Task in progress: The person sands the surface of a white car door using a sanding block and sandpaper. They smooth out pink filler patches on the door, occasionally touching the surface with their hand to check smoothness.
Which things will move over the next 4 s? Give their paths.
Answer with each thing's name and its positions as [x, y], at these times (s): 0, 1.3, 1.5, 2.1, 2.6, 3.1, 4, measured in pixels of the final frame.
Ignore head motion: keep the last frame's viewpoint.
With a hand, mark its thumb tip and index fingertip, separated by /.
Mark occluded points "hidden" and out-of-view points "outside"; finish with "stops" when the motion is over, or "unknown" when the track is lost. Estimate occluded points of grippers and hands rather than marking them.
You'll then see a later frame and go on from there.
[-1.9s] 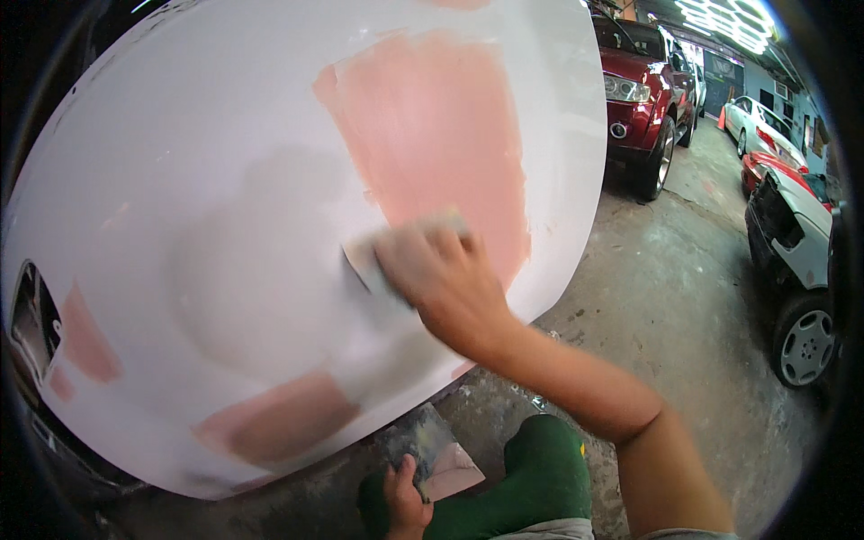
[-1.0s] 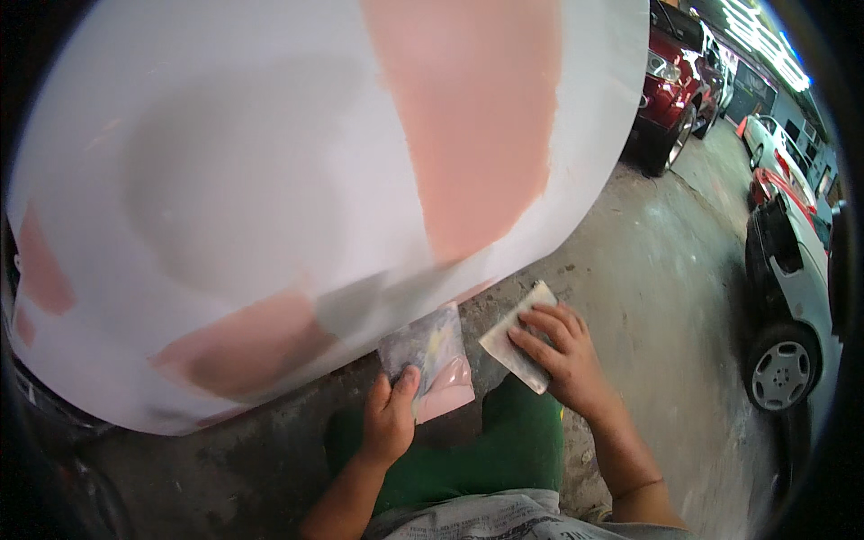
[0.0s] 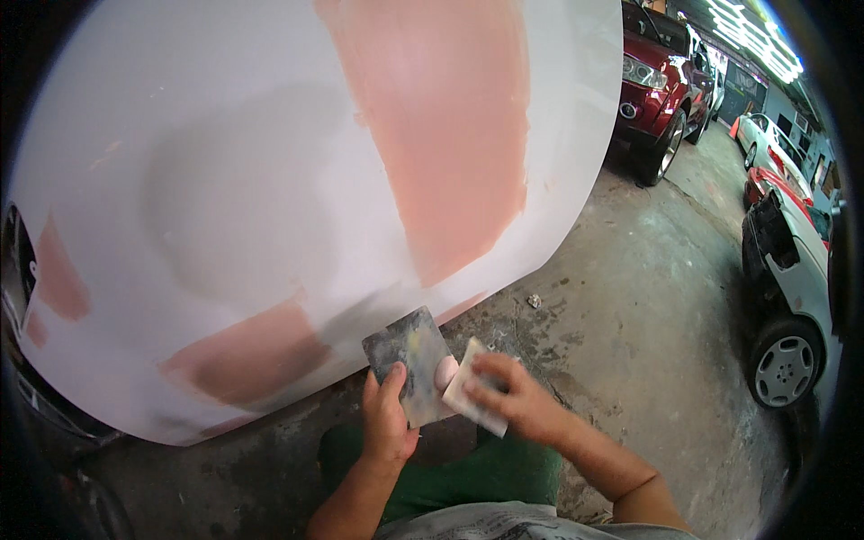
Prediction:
metal filler spreader: [479, 387] [486, 390] [525, 370] [543, 356] [546, 361] [518, 383] [525, 340]
metal plate with pink filler: [412, 366] [439, 342] [460, 374] [446, 405] [411, 376] [410, 371] [425, 397]
left hand: [398, 365]/[401, 346] [431, 346]/[429, 330] [433, 363]/[434, 352] [427, 401]/[420, 393] [401, 374]/[384, 364] [400, 371]/[379, 359] [417, 407]/[412, 406]
right hand: [482, 408]/[462, 377] [494, 415]/[466, 406] [536, 390]/[519, 368] [559, 360]/[540, 348] [539, 375]/[541, 364] [507, 400]/[516, 371] [542, 343]/[522, 335]

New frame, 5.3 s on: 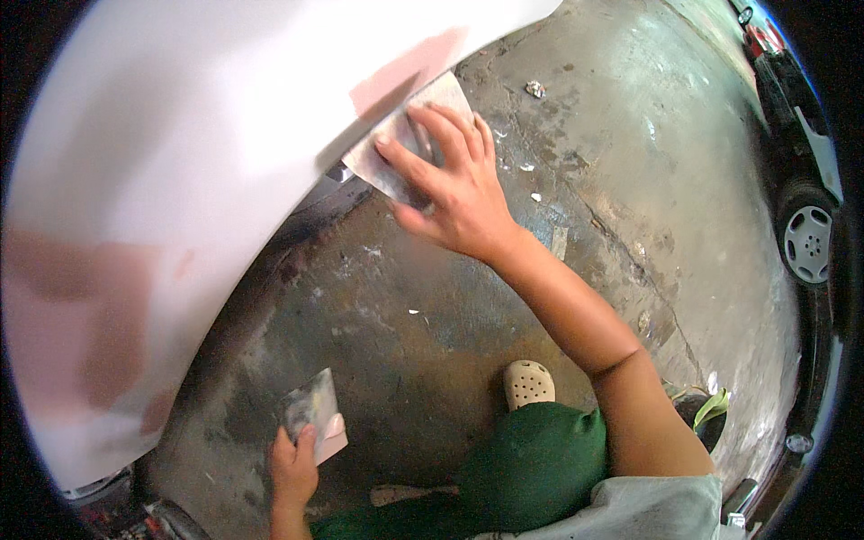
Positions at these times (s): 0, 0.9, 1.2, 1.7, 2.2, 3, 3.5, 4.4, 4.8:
metal filler spreader: [409, 140] [405, 136] [391, 101] [405, 134] [417, 70] [436, 60] [455, 73] [470, 61] [459, 61]
metal plate with pink filler: [315, 417] [327, 419] [327, 421] [330, 419] [336, 413] [339, 412] stops
left hand: [307, 428]/[301, 424] [320, 426]/[316, 427] [319, 427]/[316, 431] [324, 426]/[319, 429] [329, 420]/[322, 421] [333, 420]/[325, 422] [335, 415]/[329, 417] stops
right hand: [403, 208]/[381, 147] [393, 195]/[371, 149] [382, 176]/[359, 120] [398, 194]/[377, 147] [411, 119]/[398, 63] [428, 108]/[422, 40] [442, 132]/[439, 77] [456, 108]/[463, 53] [446, 106]/[451, 56]

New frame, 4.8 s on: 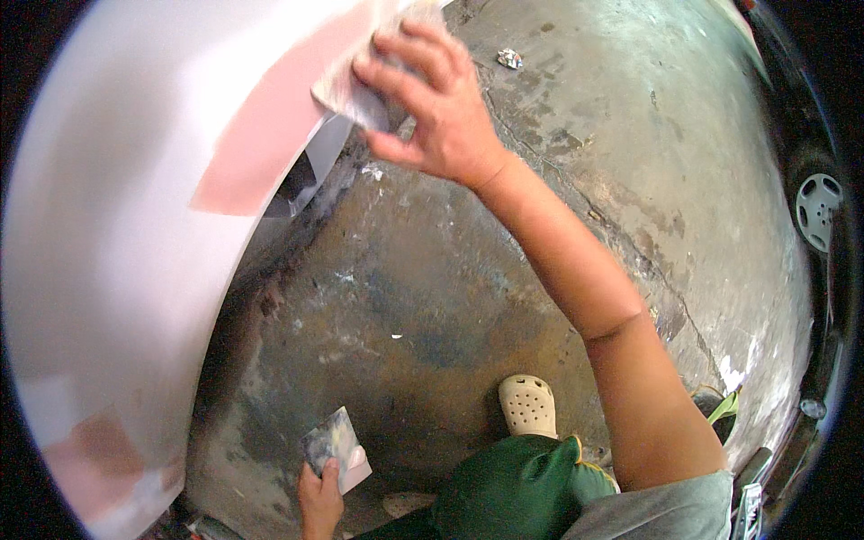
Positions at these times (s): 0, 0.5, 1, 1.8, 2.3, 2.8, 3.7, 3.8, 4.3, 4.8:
metal filler spreader: [375, 70] [430, 365] [453, 329] [398, 216] [332, 434] [284, 162] [331, 177] [303, 174] [270, 147] [348, 161]
metal plate with pink filler: [336, 451] [325, 385] [300, 424] [237, 439] [228, 440] [294, 446] [297, 441] [300, 438] stops
left hand: [333, 462]/[324, 456] [296, 401]/[299, 374] [264, 444]/[262, 403] [218, 475]/[207, 433] [228, 475]/[209, 440] [291, 468]/[281, 449] [288, 459]/[283, 443] [291, 455]/[284, 441] stops
right hand: [373, 134]/[358, 69] [455, 426]/[419, 336] [479, 382]/[445, 329] [400, 286]/[384, 205] [388, 483]/[317, 474] [312, 247]/[241, 223] [343, 248]/[294, 216] [326, 261]/[261, 228] [295, 236]/[220, 209] [352, 226]/[311, 192]

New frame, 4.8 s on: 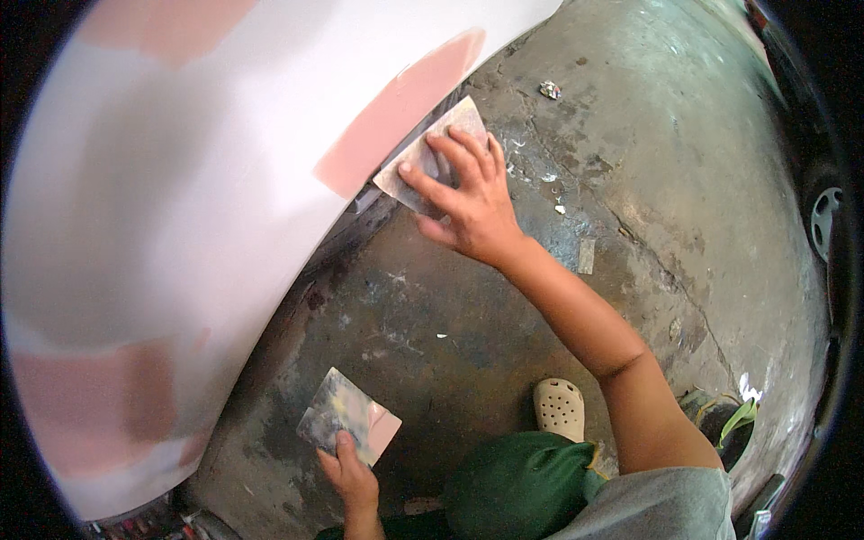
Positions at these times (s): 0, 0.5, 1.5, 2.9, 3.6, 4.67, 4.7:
metal filler spreader: [429, 159] [413, 91] [462, 49] [466, 186] [446, 107] [501, 70] [497, 69]
right hand: [424, 217]/[400, 179] [413, 173]/[386, 109] [451, 113]/[441, 52] [466, 228]/[465, 175] [438, 141]/[450, 95] [504, 96]/[497, 66] [503, 95]/[495, 64]

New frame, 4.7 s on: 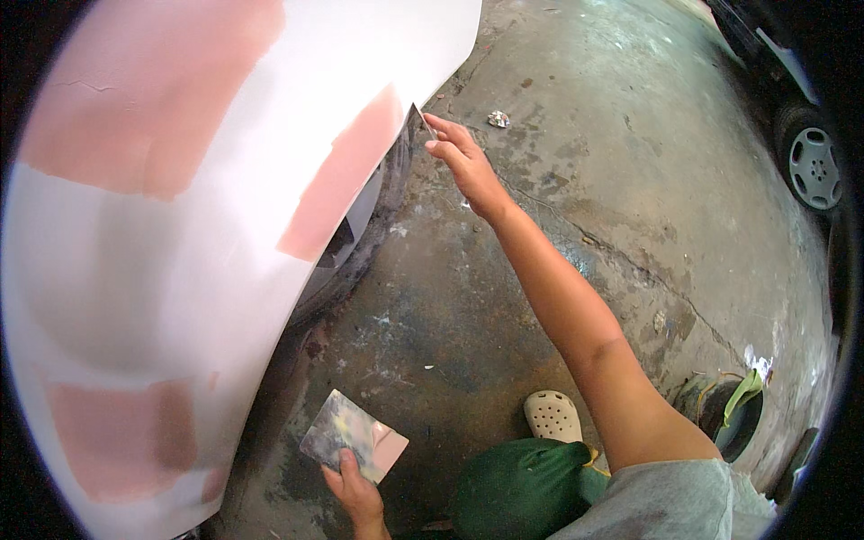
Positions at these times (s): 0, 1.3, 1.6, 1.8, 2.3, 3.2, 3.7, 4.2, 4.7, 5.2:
metal filler spreader: [425, 123] outside outside outside outside [480, 363] hidden hidden hidden hidden
metal plate with pink filler: [354, 439] outside outside outside outside outside hidden hidden hidden hidden
left hand: [343, 451]/[330, 435] outside/[314, 516] outside/[268, 529] outside/[215, 534] outside/[189, 537] outside unknown
right hand: [432, 146]/[425, 117] outside outside outside outside [475, 394]/[468, 351] unknown

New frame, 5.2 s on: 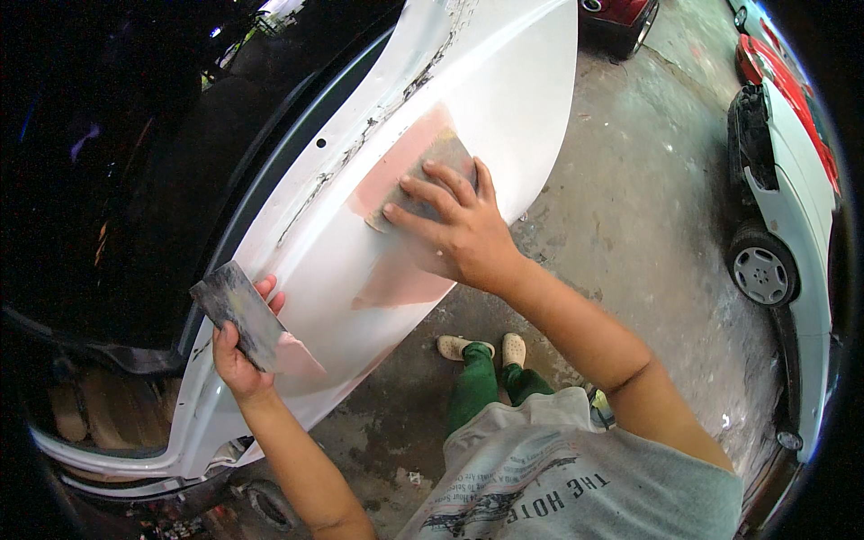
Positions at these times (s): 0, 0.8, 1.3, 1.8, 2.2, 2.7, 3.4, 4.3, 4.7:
metal filler spreader: [424, 189] [428, 168] [435, 150] [453, 170] [444, 136] [451, 133] [466, 167] [462, 199] [507, 366]
metal plate with pink filler: [252, 323] [253, 312] [250, 313] [248, 317] [248, 317] [247, 316] [247, 318] [250, 312] [418, 312]
left hand: [223, 326]/[241, 280] [226, 321]/[243, 276] [223, 320]/[237, 275] [221, 324]/[236, 280] [219, 326]/[235, 282] [217, 324]/[235, 281] [217, 326]/[237, 285] [226, 320]/[241, 281] [404, 321]/[404, 294]
right hand: [423, 247]/[390, 212] [428, 229]/[399, 188] [434, 211]/[405, 168] [454, 223]/[425, 184] [445, 195]/[424, 150] [451, 193]/[431, 141] [465, 220]/[444, 177] [464, 253]/[440, 213] [528, 427]/[488, 377]

